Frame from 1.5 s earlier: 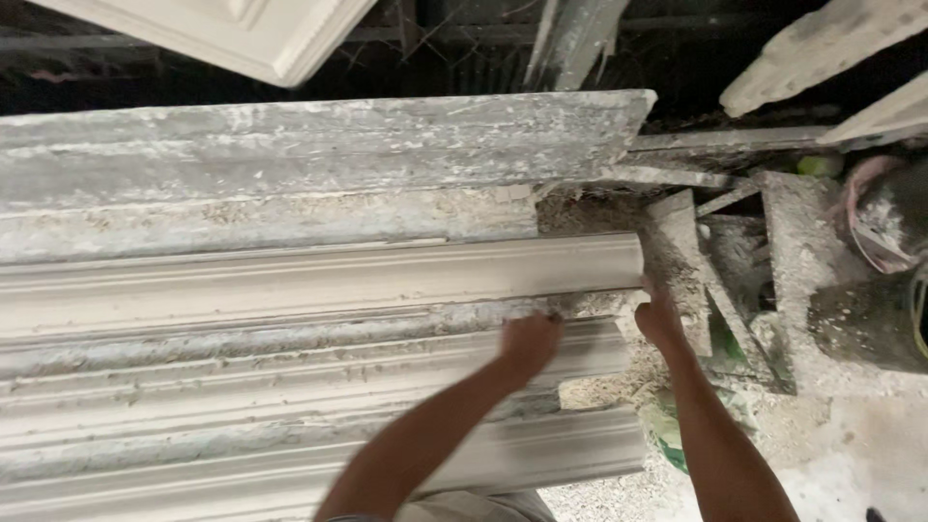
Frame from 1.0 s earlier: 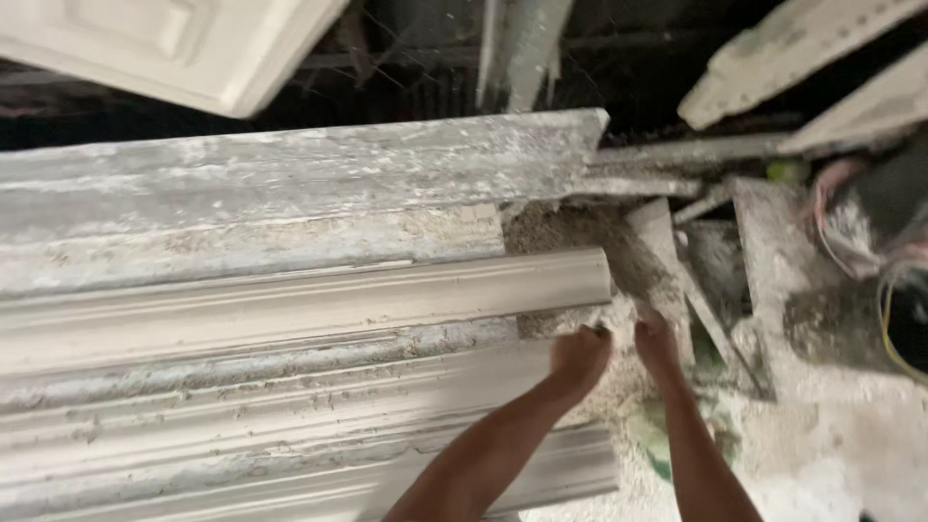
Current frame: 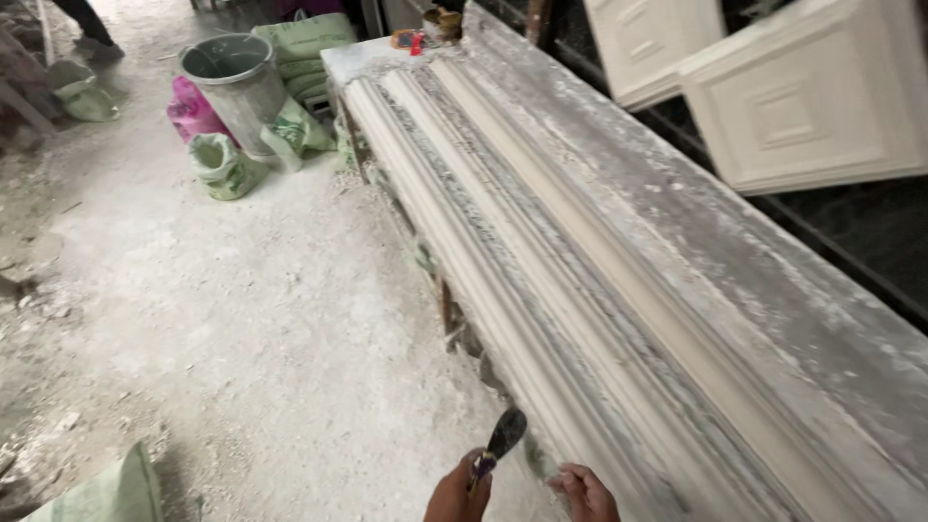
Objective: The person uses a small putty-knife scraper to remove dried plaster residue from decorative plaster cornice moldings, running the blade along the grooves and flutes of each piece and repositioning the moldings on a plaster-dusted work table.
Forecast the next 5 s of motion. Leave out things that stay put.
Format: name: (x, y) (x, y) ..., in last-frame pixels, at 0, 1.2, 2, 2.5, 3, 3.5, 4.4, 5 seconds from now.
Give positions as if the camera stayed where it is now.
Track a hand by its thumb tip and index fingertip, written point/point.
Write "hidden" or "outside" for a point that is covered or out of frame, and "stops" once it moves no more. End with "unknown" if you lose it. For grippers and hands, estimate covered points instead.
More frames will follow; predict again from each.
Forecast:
small putty-knife scraper: (497, 444) (318, 264) (354, 145) (423, 138) (478, 117) (463, 103) (480, 110) (472, 106)
left hand: (492, 472)/(483, 442) (319, 273)/(315, 274) (352, 153)/(352, 157) (415, 134)/(417, 146) (471, 115)/(478, 112) (460, 114)/(460, 116) (444, 101)/(444, 94) (448, 109)/(443, 110)
right hand: (562, 453)/(553, 453) (353, 256)/(357, 267) (370, 171)/(373, 174) (418, 147)/(430, 138) (474, 119)/(482, 119) (461, 102)/(467, 104) (478, 103)/(480, 119) (470, 105)/(473, 117)

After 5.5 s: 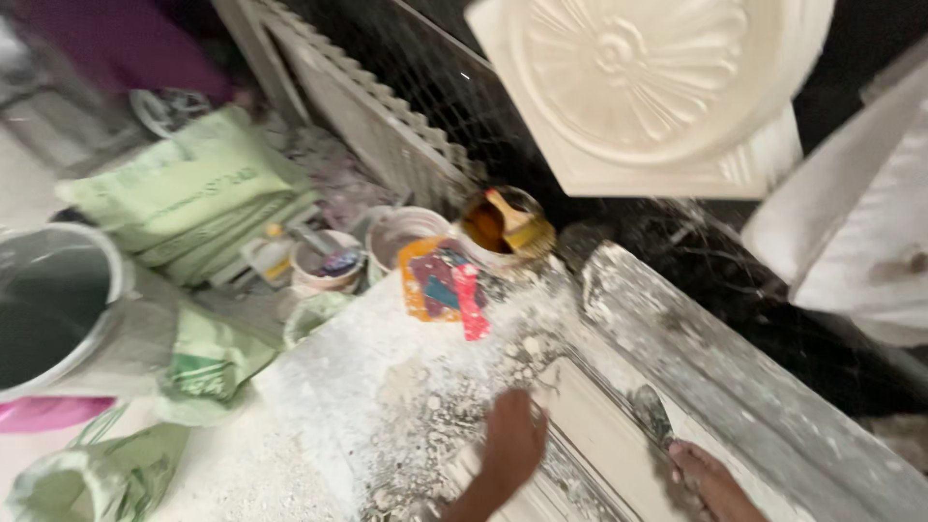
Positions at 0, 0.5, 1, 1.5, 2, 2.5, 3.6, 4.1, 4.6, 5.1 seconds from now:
small putty-knife scraper: (660, 431) (492, 475) outside outside (494, 514) (602, 392) (701, 518) outside (575, 381) outside
left hand: (547, 414)/(530, 395) (512, 499)/(508, 483) outside outside outside (579, 398)/(574, 383) (672, 497)/(671, 490) outside/(687, 520) (555, 386)/(575, 377) outside
right hand: (669, 438)/(659, 443) (542, 513)/(529, 484) outside outside outside outside outside outside outside outside

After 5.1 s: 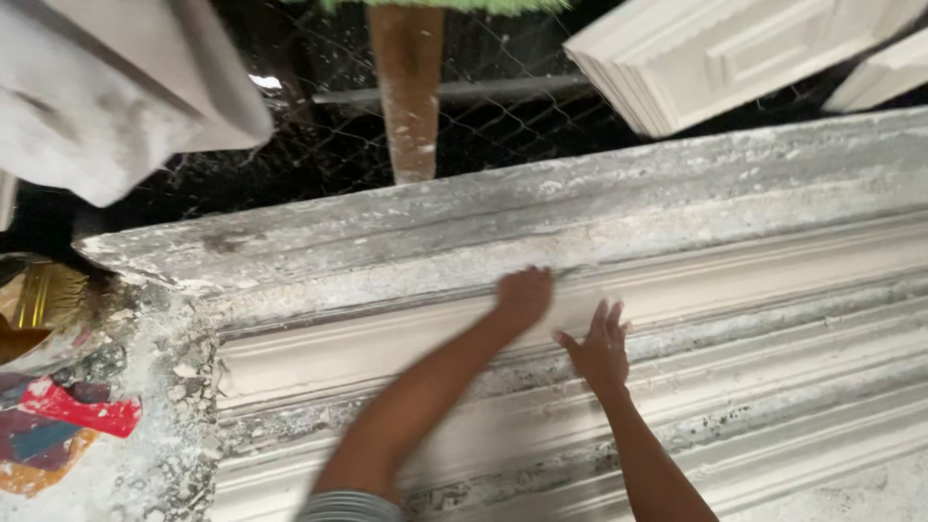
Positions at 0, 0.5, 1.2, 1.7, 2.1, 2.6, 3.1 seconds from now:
small putty-knife scraper: (555, 274) (545, 289) (533, 273) (563, 283) (687, 264) (563, 269) (745, 243)
left hand: (547, 281)/(544, 276) (526, 302)/(531, 292) (530, 288)/(520, 268) (531, 298)/(555, 282) (664, 272)/(659, 268) (568, 272)/(548, 259) (739, 259)/(722, 247)
right hand: (553, 337)/(606, 302) (534, 339)/(577, 307) (694, 309)/(740, 276) (704, 307)/(749, 274) (691, 308)/(741, 277) (796, 297)/(833, 265) (797, 294)/(831, 266)

